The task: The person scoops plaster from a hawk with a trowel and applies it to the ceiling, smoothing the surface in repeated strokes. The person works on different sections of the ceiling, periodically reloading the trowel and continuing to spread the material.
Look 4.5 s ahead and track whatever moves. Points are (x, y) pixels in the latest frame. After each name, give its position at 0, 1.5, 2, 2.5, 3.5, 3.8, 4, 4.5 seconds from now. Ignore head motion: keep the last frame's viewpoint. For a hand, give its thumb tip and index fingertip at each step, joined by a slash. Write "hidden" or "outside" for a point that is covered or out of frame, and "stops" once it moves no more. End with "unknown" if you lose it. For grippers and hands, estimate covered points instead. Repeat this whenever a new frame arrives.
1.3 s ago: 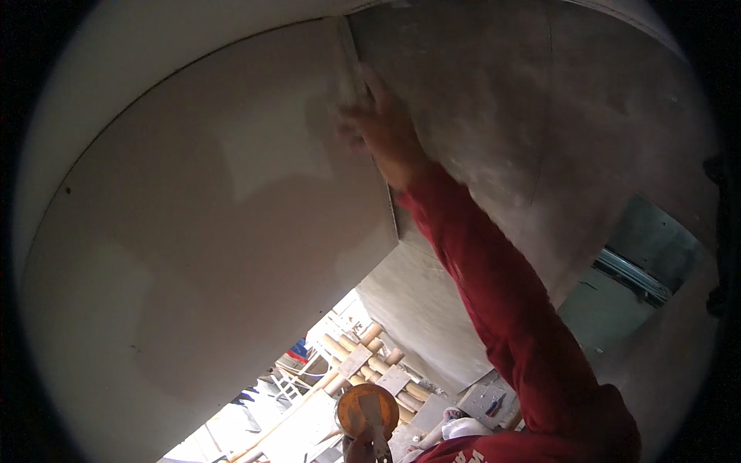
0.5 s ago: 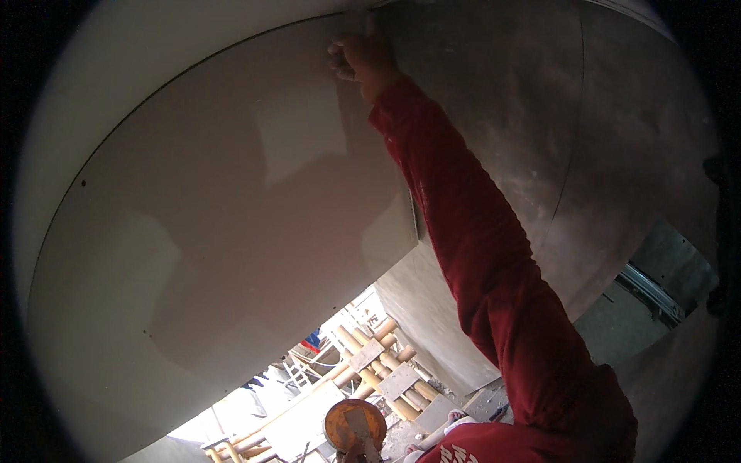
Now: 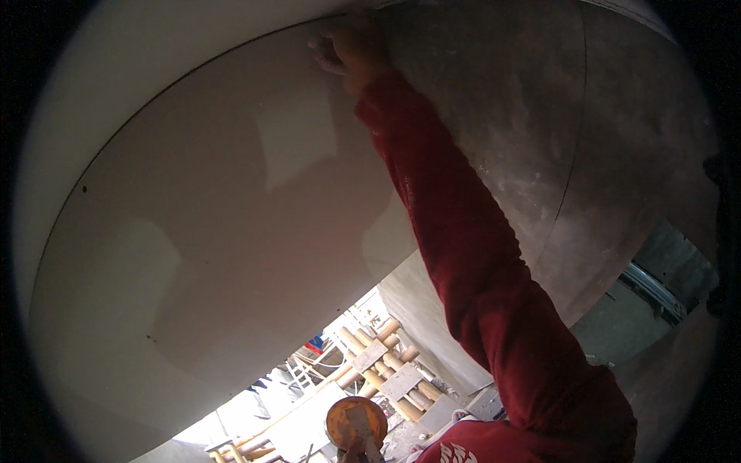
round orange plaster bowl: (357, 424) (358, 424) (359, 424) (361, 423) (361, 421) (361, 423) (361, 420) (370, 412)
right hand: (321, 32)/(318, 27) (336, 51)/(335, 40) (333, 38)/(368, 12) (315, 62)/(320, 51) (337, 62)/(338, 40) (328, 51)/(329, 32) (295, 56)/(301, 49) (338, 62)/(347, 55)

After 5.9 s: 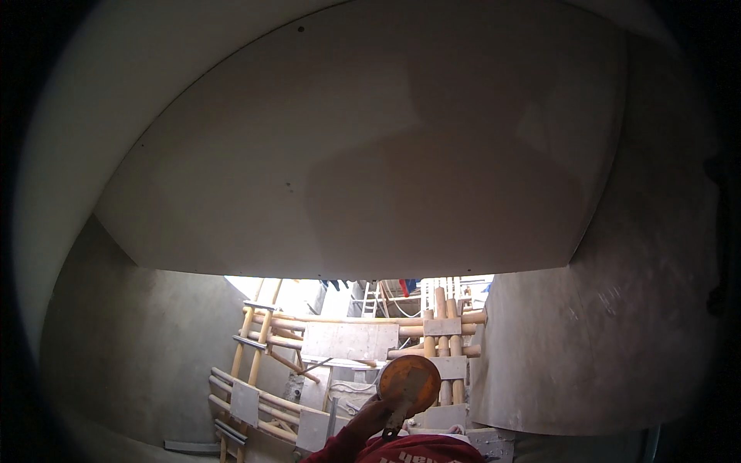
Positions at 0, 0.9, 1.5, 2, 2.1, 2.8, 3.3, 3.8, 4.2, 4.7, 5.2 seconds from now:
round orange plaster bowl: (409, 384) (389, 379) (399, 376) (393, 376) (390, 375) (432, 357) (410, 365) (381, 374) (386, 395) (393, 396) (399, 390)
metal putty knife: (404, 402) (379, 397) (386, 392) (381, 391) (380, 390) (429, 378) (464, 392) (550, 304) (553, 275) stops
left hand: (397, 398)/(403, 393) (374, 401)/(378, 396) (381, 392)/(387, 391) (376, 397)/(380, 391) (376, 393)/(380, 388) (422, 379)/(430, 366) (401, 378)/(409, 368) (376, 393)/(375, 378) (381, 410)/(380, 401) (392, 418)/(384, 404) (395, 404)/(389, 391)
right hand: (486, 447)/(491, 448) outside outside outside outside (405, 402)/(430, 391) (436, 425)/(452, 408) (538, 319)/(547, 321) (547, 284)/(550, 286) (551, 273)/(547, 276) (548, 275)/(543, 285)

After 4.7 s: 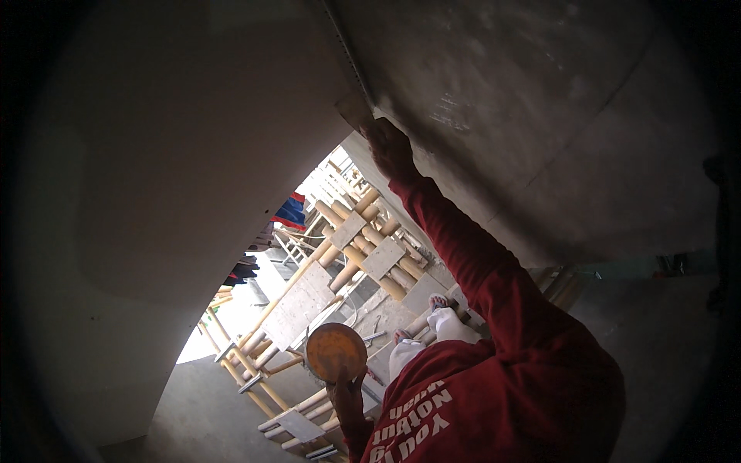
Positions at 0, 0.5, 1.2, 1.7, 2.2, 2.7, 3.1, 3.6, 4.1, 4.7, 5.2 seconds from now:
round orange plaster bowl: (336, 353) (335, 344) (337, 338) (339, 333) (342, 333) (343, 322) (349, 328) (366, 323) (342, 315) (366, 316) (343, 338)
metal putty knife: (362, 123) (364, 126) (362, 123) (361, 114) (316, 18) (337, 60) (359, 66) (484, 288) (466, 297) (416, 299) (428, 328)
left hand: (353, 371)/(337, 364) (341, 361)/(330, 350) (343, 355)/(333, 344) (344, 351)/(336, 339) (355, 350)/(341, 336) (350, 342)/(341, 327) (370, 346)/(355, 336) (376, 337)/(370, 327) (347, 338)/(346, 321) (299, 333)/(353, 305) (295, 346)/(334, 315)
right hand: (363, 129)/(364, 133) (365, 131)/(371, 142) (363, 128)/(364, 134) (360, 122)/(366, 135) (310, 29)/(319, 27) (335, 64)/(339, 66) (358, 72)/(358, 94) (480, 298)/(487, 287) (462, 298)/(470, 306) (389, 312)/(395, 299) (402, 341)/(408, 313)

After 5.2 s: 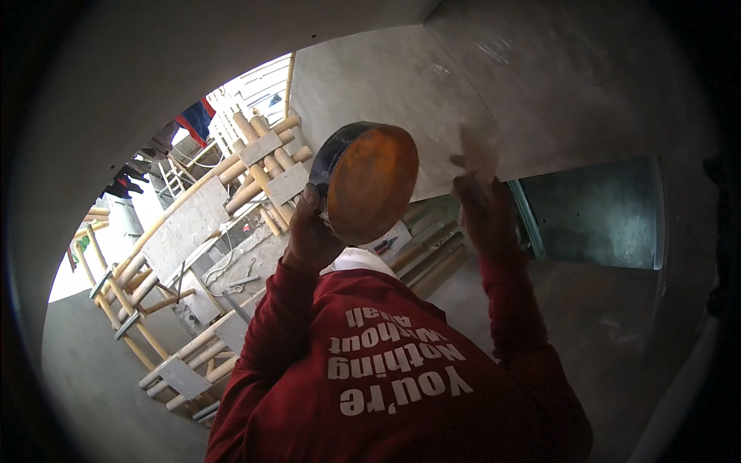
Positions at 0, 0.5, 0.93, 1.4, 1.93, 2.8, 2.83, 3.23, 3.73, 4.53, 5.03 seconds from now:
round orange plaster bowl: (365, 183) (361, 191) (358, 188) (349, 182) (356, 183) (306, 184) (304, 188) (300, 219) (308, 211) (310, 205) (319, 199)
metal putty knife: (479, 168) (406, 217) (401, 222) (403, 170) (399, 188) (479, 65) (481, 57) outside outside outside outside
left hand: (297, 187)/(346, 163) (295, 194)/(342, 171) (292, 187)/(339, 168) (298, 179)/(338, 160) (316, 182)/(348, 165) (301, 199)/(286, 162) (304, 203)/(286, 167) (322, 235)/(282, 203) (331, 230)/(287, 201) (320, 223)/(290, 194) (331, 215)/(299, 182)
right hand: (452, 179)/(450, 160) (424, 216)/(396, 175) (415, 224)/(398, 194) (420, 185)/(427, 180) (401, 200)/(406, 189) (483, 68)/(467, 61) (484, 55)/(468, 46) outside outside outside outside

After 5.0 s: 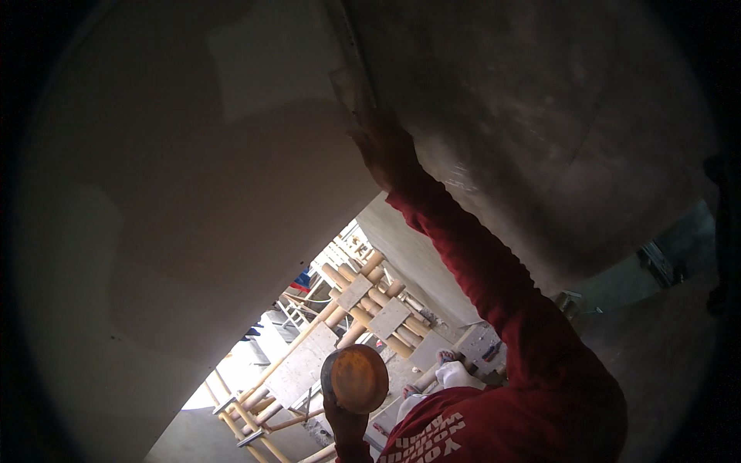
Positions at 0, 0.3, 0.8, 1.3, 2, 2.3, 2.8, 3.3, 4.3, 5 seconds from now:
metal putty knife: (353, 100) (369, 138) (360, 113) (373, 92) (383, 106) (373, 111) (373, 113) (382, 142) (345, 64) hidden
left hand: (364, 391)/(338, 370) (357, 391)/(340, 370) (338, 393)/(346, 372) (352, 385)/(349, 370) (341, 385)/(342, 369) (357, 393)/(339, 378) (361, 389)/(342, 372) (339, 392)/(350, 369) (346, 386)/(346, 365) (361, 386)/(352, 368)
right hand: (351, 135)/(362, 91) (360, 166)/(366, 125) (357, 143)/(363, 101) (402, 116)/(390, 90) (386, 135)/(387, 95) (368, 138)/(368, 102) (368, 139)/(369, 99) (375, 165)/(377, 125) (346, 89)/(348, 51) (330, 4)/outside

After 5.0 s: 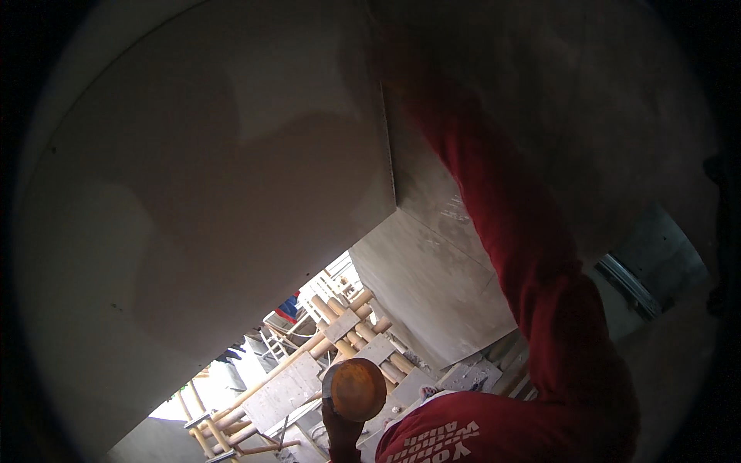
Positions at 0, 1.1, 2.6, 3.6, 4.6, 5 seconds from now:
round orange plaster bowl: (354, 390) (357, 388) (378, 375) (352, 399) (357, 391) (364, 393)
metal putty knife: hidden (386, 171) (474, 373) (381, 387) hidden hidden
left hand: (349, 398)/(341, 383) (341, 399)/(342, 383) (341, 380)/(369, 365) (369, 414)/(340, 383) (368, 397)/(350, 370) (363, 402)/(353, 377)
right hand: (366, 51)/(367, 20) (385, 194)/(387, 159) (471, 380)/(477, 378) (391, 410)/(387, 395) (295, 435)/(274, 419) (300, 438)/(277, 421)

